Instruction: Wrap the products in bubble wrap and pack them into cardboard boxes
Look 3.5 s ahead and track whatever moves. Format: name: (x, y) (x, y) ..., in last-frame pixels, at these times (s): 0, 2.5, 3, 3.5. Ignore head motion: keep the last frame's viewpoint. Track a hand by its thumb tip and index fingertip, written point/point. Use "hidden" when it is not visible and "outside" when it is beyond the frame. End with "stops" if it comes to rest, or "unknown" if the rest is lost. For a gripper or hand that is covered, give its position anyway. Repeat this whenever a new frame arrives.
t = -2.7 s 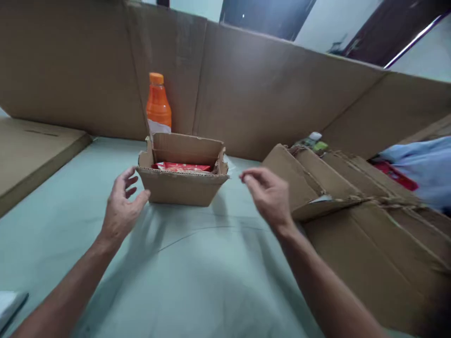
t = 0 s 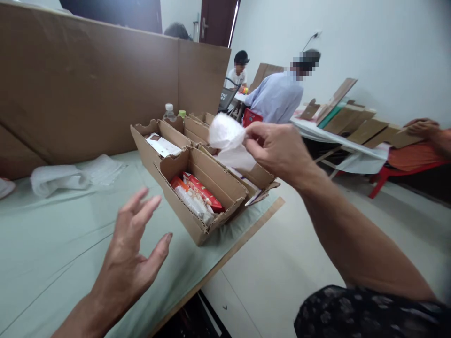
small folded bubble wrap piece: (227, 133) (47, 182) stops
left hand: (171, 234)/(164, 203) (60, 213)/(55, 207) (39, 214)/(10, 200) (58, 213)/(47, 197)

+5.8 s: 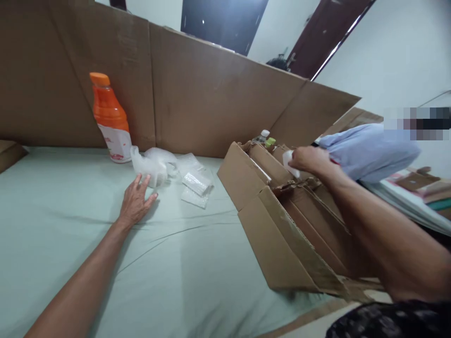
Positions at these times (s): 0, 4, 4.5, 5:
rolled bubble wrap piece: hidden (221, 228) (182, 239) (181, 231)
left hand: (155, 193)/(149, 176) (234, 241)/(250, 213) (185, 253)/(184, 226) (181, 239)/(181, 227)
right hand: (272, 165)/(276, 162) (333, 236)/(311, 225) (340, 220)/(339, 215) (377, 173)/(356, 176)

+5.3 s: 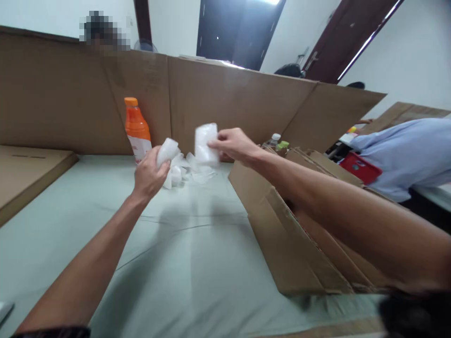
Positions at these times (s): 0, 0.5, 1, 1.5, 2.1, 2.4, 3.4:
rolled bubble wrap piece: (167, 153) (152, 163) stops
flat folded bubble wrap square: (206, 145) (157, 173) (148, 181) (134, 176) (169, 160) stops
left hand: (170, 166)/(162, 152) (153, 197)/(144, 186) (147, 196)/(138, 184) (138, 198)/(128, 182) (141, 198)/(133, 184) stops
right hand: (205, 146)/(214, 151) (161, 169)/(162, 153) (157, 173)/(159, 163) (142, 184)/(137, 180) (165, 176)/(166, 166) (180, 190)/(171, 181) (160, 202)/(158, 196)

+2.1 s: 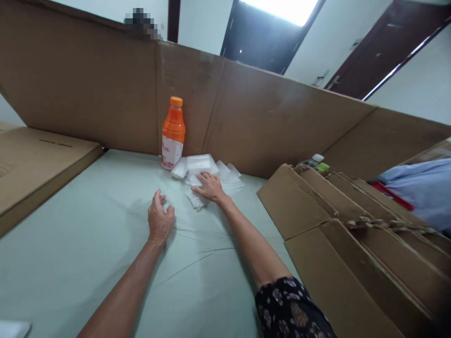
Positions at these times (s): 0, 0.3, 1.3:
right hand: (195, 184)/(195, 173) (210, 202)/(200, 190) (190, 213)/(187, 207)

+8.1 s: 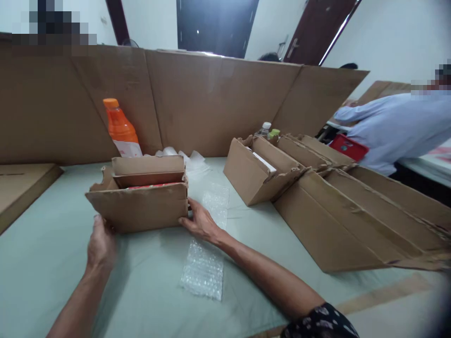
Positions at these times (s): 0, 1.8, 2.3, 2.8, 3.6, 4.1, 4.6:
open cardboard box with red snack packets: (142, 195) hidden hidden (144, 192) (144, 184) (146, 179) (146, 179)
right hand: (180, 223)/(180, 201) (176, 190)/(165, 190) (179, 190)/(172, 185) (177, 215)/(179, 196) (185, 211)/(186, 192) (184, 211)/(188, 189) (186, 206)/(186, 189)

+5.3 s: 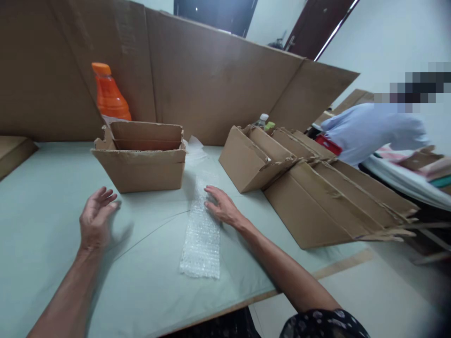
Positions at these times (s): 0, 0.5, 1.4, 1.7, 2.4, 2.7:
long bubble wrap strip: (202, 233) (202, 233) (205, 241) (201, 258) (197, 244) (197, 241)
left hand: (117, 201)/(107, 189) (126, 191)/(106, 177) (203, 280)/(205, 260) (187, 310)/(195, 278) (185, 292)/(189, 264) (182, 270)/(181, 245)
right hand: (204, 204)/(200, 191) (201, 195)/(196, 180) (202, 213)/(195, 201) (234, 255)/(215, 236) (222, 271)/(213, 262) (230, 285)/(224, 268)

